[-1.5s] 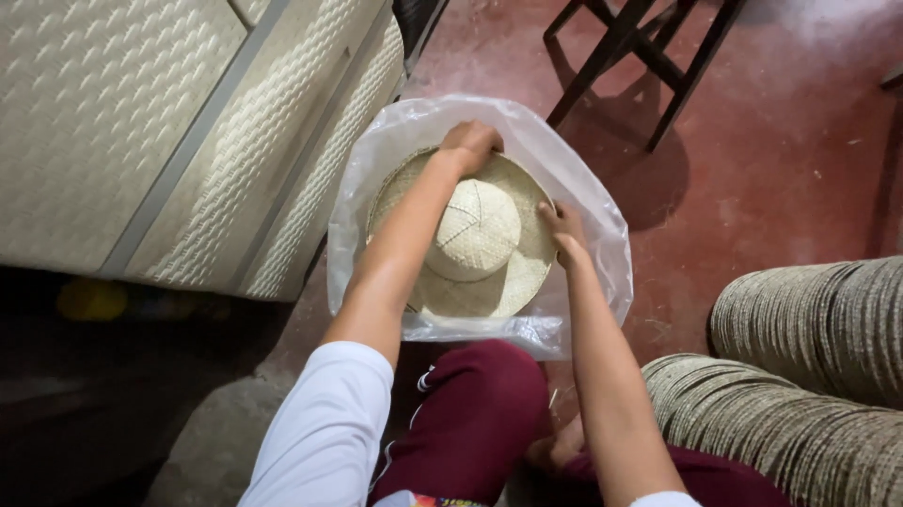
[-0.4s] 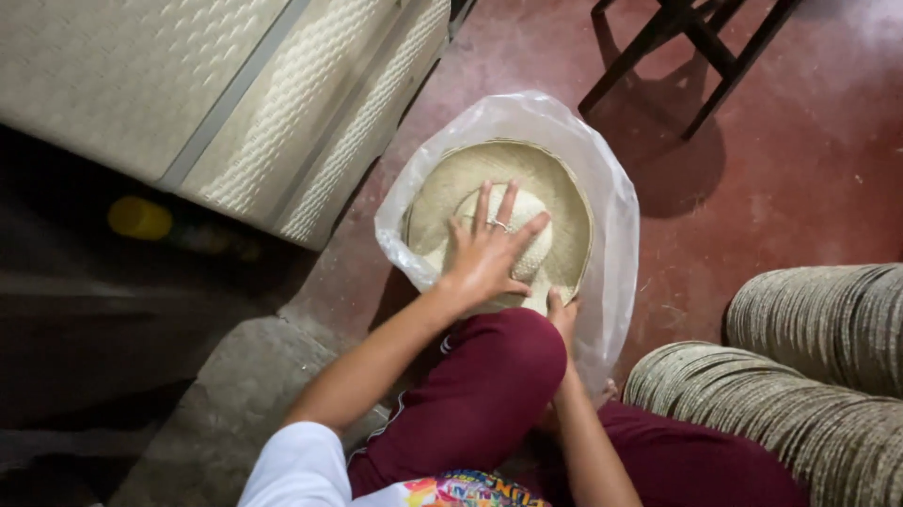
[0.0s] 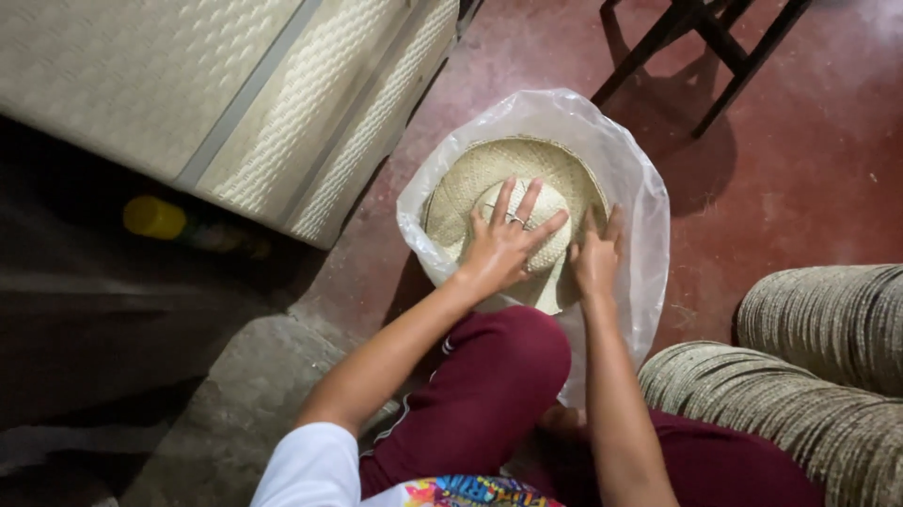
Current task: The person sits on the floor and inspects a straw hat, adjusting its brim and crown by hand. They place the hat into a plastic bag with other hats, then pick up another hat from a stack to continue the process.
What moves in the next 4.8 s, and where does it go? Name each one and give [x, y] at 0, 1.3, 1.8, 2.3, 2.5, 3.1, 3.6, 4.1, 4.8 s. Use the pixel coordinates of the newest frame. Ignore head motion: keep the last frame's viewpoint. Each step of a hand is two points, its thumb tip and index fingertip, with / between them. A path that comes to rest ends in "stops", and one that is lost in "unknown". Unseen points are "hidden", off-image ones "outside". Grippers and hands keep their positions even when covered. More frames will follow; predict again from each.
clear plastic bag: [536, 232] [539, 234] [536, 241] [545, 239] [543, 232] [549, 238] [549, 238] [527, 198] [534, 200]
left hand: [522, 276]/[564, 215] [480, 262]/[474, 249] [407, 228]/[433, 189] [412, 228]/[439, 191] [442, 222]/[461, 185] [554, 236]/[559, 188] [468, 182]/[439, 119] [373, 115]/[378, 96] [444, 371]/[443, 356]
right hand: [573, 245]/[587, 204] [550, 300]/[565, 255] [433, 250]/[434, 200] [434, 232]/[428, 214] [447, 269]/[439, 237] [591, 237]/[614, 184] [660, 233]/[758, 215] [688, 140]/[693, 177] [676, 251]/[694, 220]

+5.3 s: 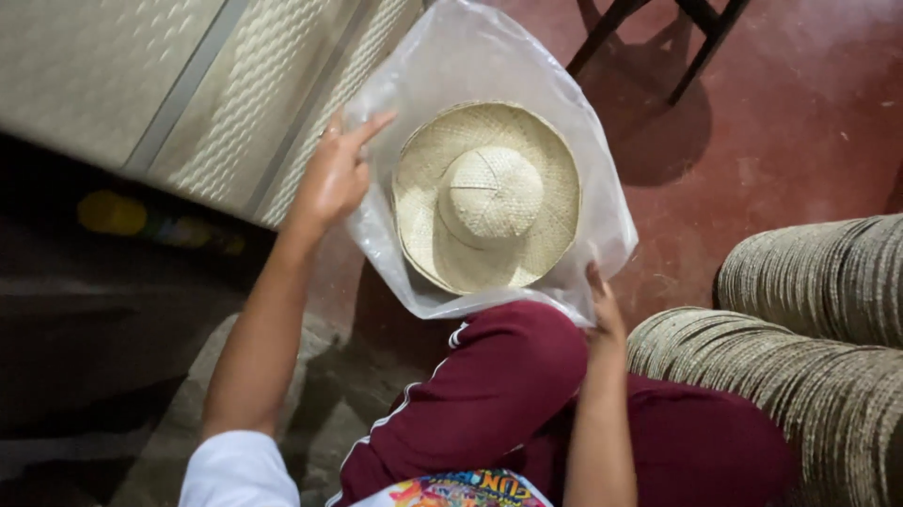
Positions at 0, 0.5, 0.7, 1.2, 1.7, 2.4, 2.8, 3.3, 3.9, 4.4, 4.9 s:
clear plastic bag: [487, 166] [434, 142] [387, 138] [371, 148] [375, 152] [359, 146] stops
stack of straw hats with upturned brims: [487, 197] [444, 169] [411, 162] stops
tall stack of straw hats: [818, 277] [818, 277] [818, 277] [818, 277] [818, 277] [818, 277] [818, 277] [818, 277] [818, 277] [818, 277] outside
left hand: [385, 172]/[383, 101] [288, 158]/[301, 107] [255, 174]/[257, 119] [261, 185]/[262, 125] [275, 183]/[277, 127] [293, 168]/[257, 97] [351, 186]/[327, 119] [450, 167]/[456, 118] [567, 179]/[595, 169] [572, 217]/[603, 208] [562, 212]/[583, 199]
right hand: [579, 253]/[564, 255] [545, 205]/[520, 208] [528, 195]/[498, 195] [868, 285]/[834, 313] [874, 266]/outside [863, 247]/[872, 240] [841, 266]/[876, 267] [861, 255]/outside [819, 295]/[784, 296] [820, 280]/[792, 305] [803, 291]/[778, 296]

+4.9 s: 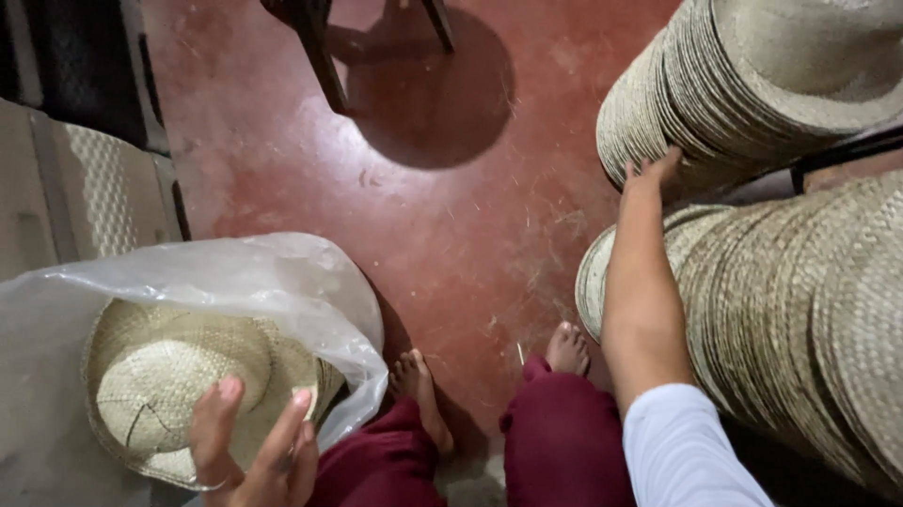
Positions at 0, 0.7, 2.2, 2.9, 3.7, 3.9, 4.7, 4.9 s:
tall stack of straw hats: [734, 92] [631, 111] [470, 257] [458, 349] [445, 406] [449, 411] [401, 428] [416, 474]
woven straw hat: [815, 35] [650, 79] [461, 264] [444, 379] [426, 449] [432, 453] outside outside
left hand: [300, 419]/[304, 398] [341, 455]/[356, 433] [441, 359]/[462, 329] [401, 276]/[386, 249] [408, 306]/[385, 283] [398, 298]/[403, 278] [349, 282]/[404, 278] [391, 355]/[407, 287]
right hand: [684, 149]/[671, 160] [603, 210]/[639, 213] [517, 270]/[526, 251] [549, 257]/[533, 232] [506, 282]/[494, 234] [486, 279]/[470, 231] [479, 317]/[454, 310] [685, 437]/[609, 353]

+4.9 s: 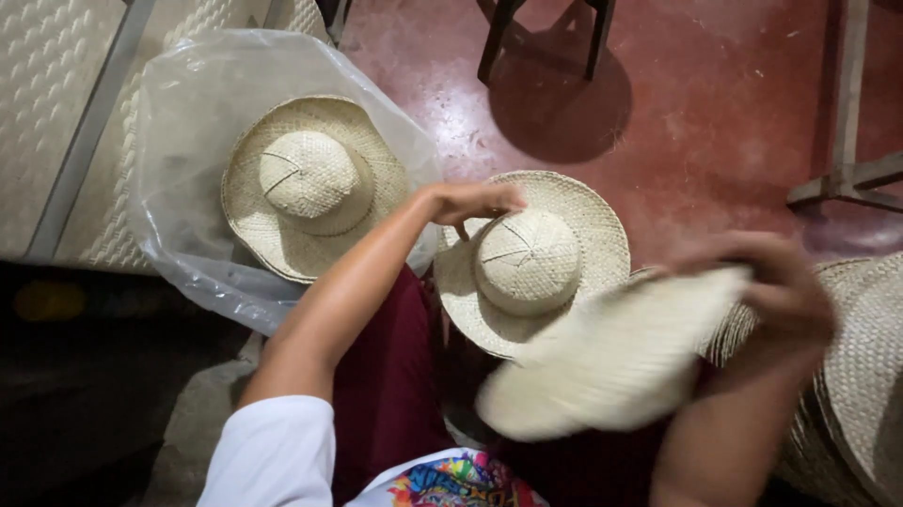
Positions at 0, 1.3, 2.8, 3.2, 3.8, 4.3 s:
tall stack of straw hats: [532, 263] [481, 281] [481, 281] hidden hidden hidden
woven straw hat: [614, 352] [587, 269] [585, 266] [564, 251] [557, 260] [551, 269]
left hand: [526, 203]/[524, 192] [601, 183]/[620, 174] [603, 167]/[626, 119] [552, 139]/[562, 142] [571, 163]/[578, 134] [579, 186]/[586, 182]
right hand: [744, 295]/[693, 257] [653, 158]/[645, 158] [660, 170]/[659, 171] [779, 131]/[751, 168] [629, 178]/[636, 172] [672, 147]/[662, 177]

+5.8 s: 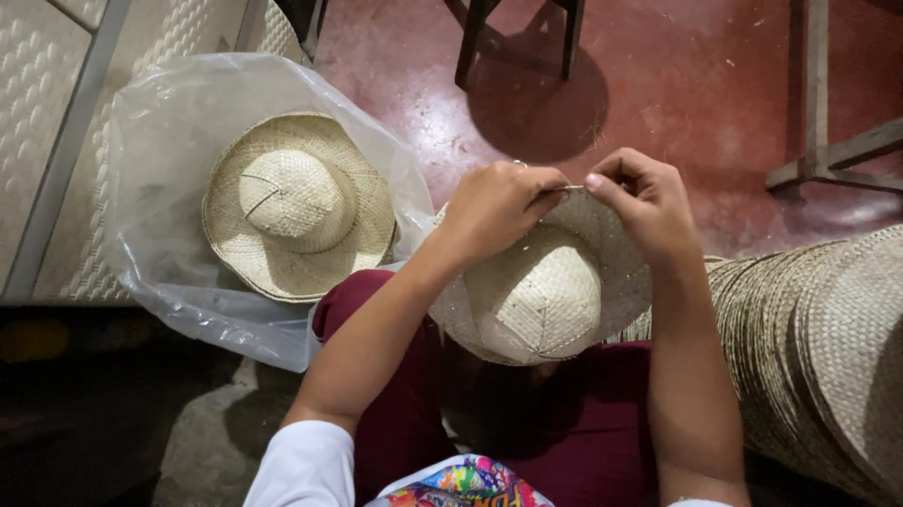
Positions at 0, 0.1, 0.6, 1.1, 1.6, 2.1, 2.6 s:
left hand: [557, 195]/[559, 197] [561, 198]/[562, 196] [550, 195]/[553, 190] [553, 195]/[556, 192] [544, 193]/[548, 189] [549, 197]/[553, 194] [527, 187]/[549, 169]
right hand: [586, 182]/[588, 185] [588, 178]/[591, 182] [589, 179]/[595, 168] [582, 181]/[588, 178] [653, 143]/[640, 171] [590, 169]/[592, 176] [608, 202]/[604, 197]

